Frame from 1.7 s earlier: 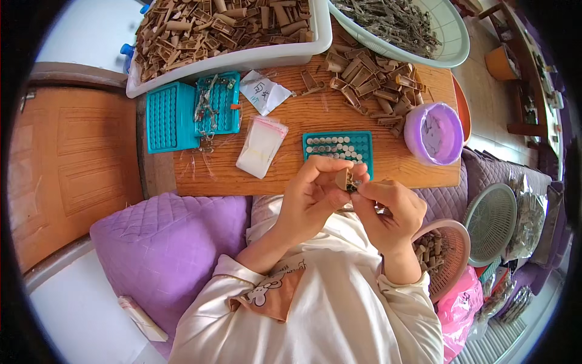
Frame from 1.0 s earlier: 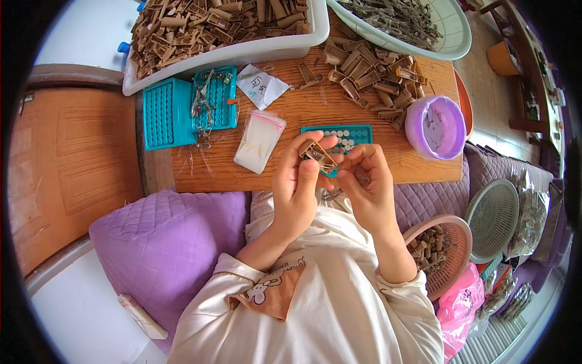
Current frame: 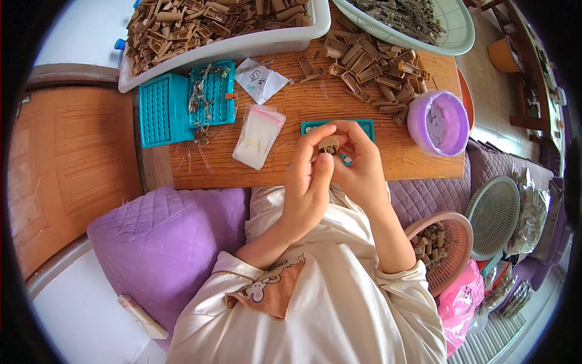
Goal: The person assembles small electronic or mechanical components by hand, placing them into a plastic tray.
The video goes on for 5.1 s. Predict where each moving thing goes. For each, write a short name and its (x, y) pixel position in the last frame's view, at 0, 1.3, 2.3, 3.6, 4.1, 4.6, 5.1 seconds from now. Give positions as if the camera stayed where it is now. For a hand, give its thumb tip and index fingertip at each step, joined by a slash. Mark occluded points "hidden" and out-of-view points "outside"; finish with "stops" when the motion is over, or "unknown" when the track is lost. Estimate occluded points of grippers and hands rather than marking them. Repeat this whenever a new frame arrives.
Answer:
brown plastic half-shell casing: (327, 147) (320, 168) (341, 180) (330, 181) (325, 178) (334, 178) (341, 186)
small LED circuit strip: (328, 150) (320, 166) (342, 182) (330, 181) (325, 178) (334, 179) (342, 187)
left hand: (329, 153)/(332, 131) (322, 162)/(330, 152) (340, 189)/(348, 171) (334, 175)/(343, 172) (327, 170)/(339, 167) (335, 187)/(342, 168) (344, 195)/(349, 179)
right hand: (325, 155)/(329, 128) (341, 176)/(338, 162) (348, 185)/(353, 180) (366, 171)/(366, 157) (364, 166)/(365, 160) (347, 186)/(350, 180) (353, 194)/(357, 186)

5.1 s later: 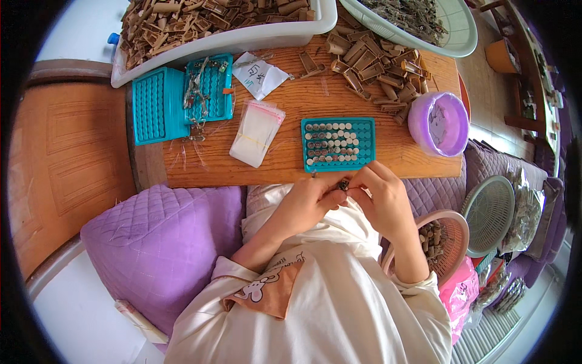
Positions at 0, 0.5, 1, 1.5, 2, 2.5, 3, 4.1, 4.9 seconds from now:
brown plastic half-shell casing: (343, 185) (322, 174) (302, 153) (313, 160) (307, 176) (298, 165) (300, 160) (332, 171) (344, 183)
brown plastic half-shell cover: hidden hidden (386, 103) (326, 160) (308, 170) (301, 162) (303, 157) (335, 169) (346, 181)
small LED circuit strip: (344, 186) (322, 174) (302, 153) (316, 163) hidden hidden hidden hidden hidden
left hand: (345, 194)/(351, 178) (325, 176)/(334, 162) (293, 149)/(301, 130) (314, 171)/(313, 143) (315, 190)/(315, 158) (297, 175)/(310, 148) (292, 167)/(308, 137) (317, 161)/(338, 149) (339, 173)/(351, 168)
right hand: (355, 193)/(359, 185) (345, 102)/(349, 86) (373, 122)/(386, 109) (325, 176)/(335, 152) (302, 189)/(314, 164) (339, 193)/(342, 161) (432, 117)/(432, 109) (446, 133)/(444, 129) (357, 173)/(360, 171)

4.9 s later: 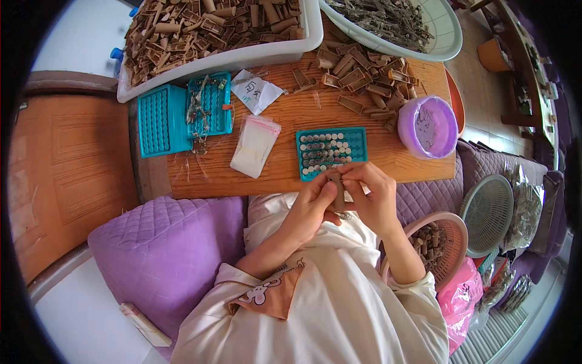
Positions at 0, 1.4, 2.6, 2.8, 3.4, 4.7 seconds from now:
brown plastic half-shell casing: (336, 189) (357, 193) hidden hidden hidden hidden
brown plastic half-shell cover: (338, 187) (359, 191) hidden hidden hidden hidden
brown plastic half-shell casing: hidden hidden (224, 18) (225, 39) (313, 134) (331, 179)
small LED circuit strip: hidden hidden (417, 26) (435, 6) (451, 82) (345, 179)
left hand: (331, 180)/(343, 175) (354, 185)/(363, 177) (224, 12)/(214, 15) (209, 31)/(215, 21) (305, 132)/(315, 98) (344, 207)/(339, 150)
right hand: (348, 179)/(350, 177) (364, 180)/(365, 177) (415, 28)/(419, 26) (432, 13)/(432, 6) (460, 91)/(451, 52) (350, 183)/(356, 175)

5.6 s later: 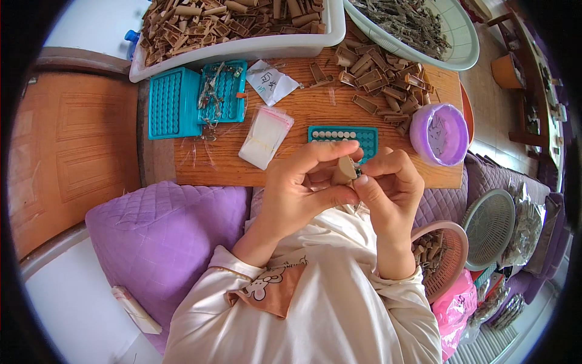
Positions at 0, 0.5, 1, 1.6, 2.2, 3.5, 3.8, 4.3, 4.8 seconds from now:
brown plastic half-shell casing: (345, 171) (344, 161) (321, 151) (317, 165) (301, 150) (317, 137) (307, 152) (325, 167) (320, 169)
small LED circuit strip: (358, 172) (355, 167) (322, 158) (323, 168) (301, 150) (320, 141) (307, 152) (325, 166) (320, 167)
left hand: (354, 198)/(352, 142) (354, 190)/(350, 137) (329, 169)/(329, 123) (328, 182)/(329, 147) (291, 151)/(292, 119) (320, 143)/(319, 116) (307, 148)/(309, 131) (324, 161)/(330, 146) (319, 164)/(328, 155)
right hand: (357, 178)/(364, 172) (352, 175)/(365, 171) (342, 178)/(331, 163) (338, 179)/(333, 165) (326, 174)/(330, 146) (353, 146)/(347, 125) (365, 146)/(366, 137) (350, 161)/(352, 154) (360, 154)/(363, 145)

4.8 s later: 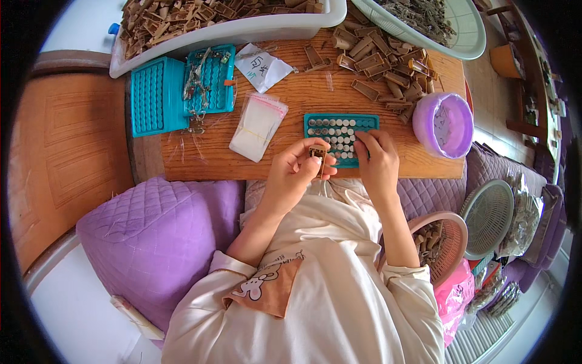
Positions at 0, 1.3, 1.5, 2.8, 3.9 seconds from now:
brown plastic half-shell cover: (365, 90) (365, 90) (365, 90) (372, 91) (323, 163)
left hand: (317, 156)/(326, 145) (320, 165)/(330, 153) (328, 169)/(335, 154) (306, 148)/(314, 131) (340, 184)/(335, 152)
right hand: (360, 143)/(362, 133) (367, 149)/(367, 139) (361, 160)/(362, 151) (357, 102)/(368, 82) (318, 180)/(322, 165)

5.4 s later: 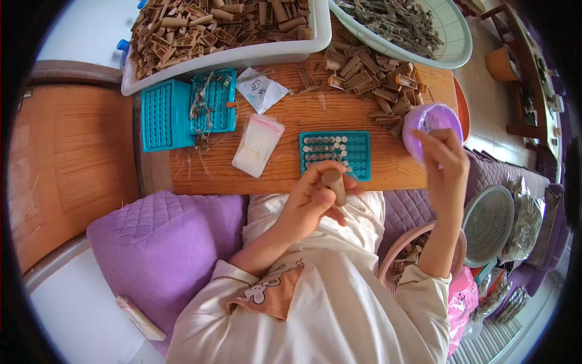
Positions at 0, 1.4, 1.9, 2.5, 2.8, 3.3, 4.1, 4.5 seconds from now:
brown plastic half-shell casing: (334, 187) (345, 187) (369, 214) hidden hidden hidden hidden hidden
brown plastic half-shell cover: (336, 184) (345, 184) (370, 212) hidden hidden hidden hidden hidden
brown plastic half-shell casing: hidden hidden hidden hidden (206, 21) (253, 29) (329, 180) hidden
small LED circuit strip: hidden hidden hidden hidden (439, 51) (461, 7) (421, 187) (352, 162)
left hand: (328, 192)/(342, 167) (348, 193)/(354, 181) (361, 204)/(360, 169) (234, 36)/(216, 38) (238, 36)/(222, 39) (246, 22)/(261, 16) (327, 186)/(348, 174) (351, 221)/(354, 209)
right hand: (424, 149)/(417, 132) (361, 191)/(368, 189) (381, 226)/(377, 202) (443, 231)/(443, 212) (440, 50)/(443, 45) outside (456, 152)/(423, 173) (383, 232)/(373, 186)

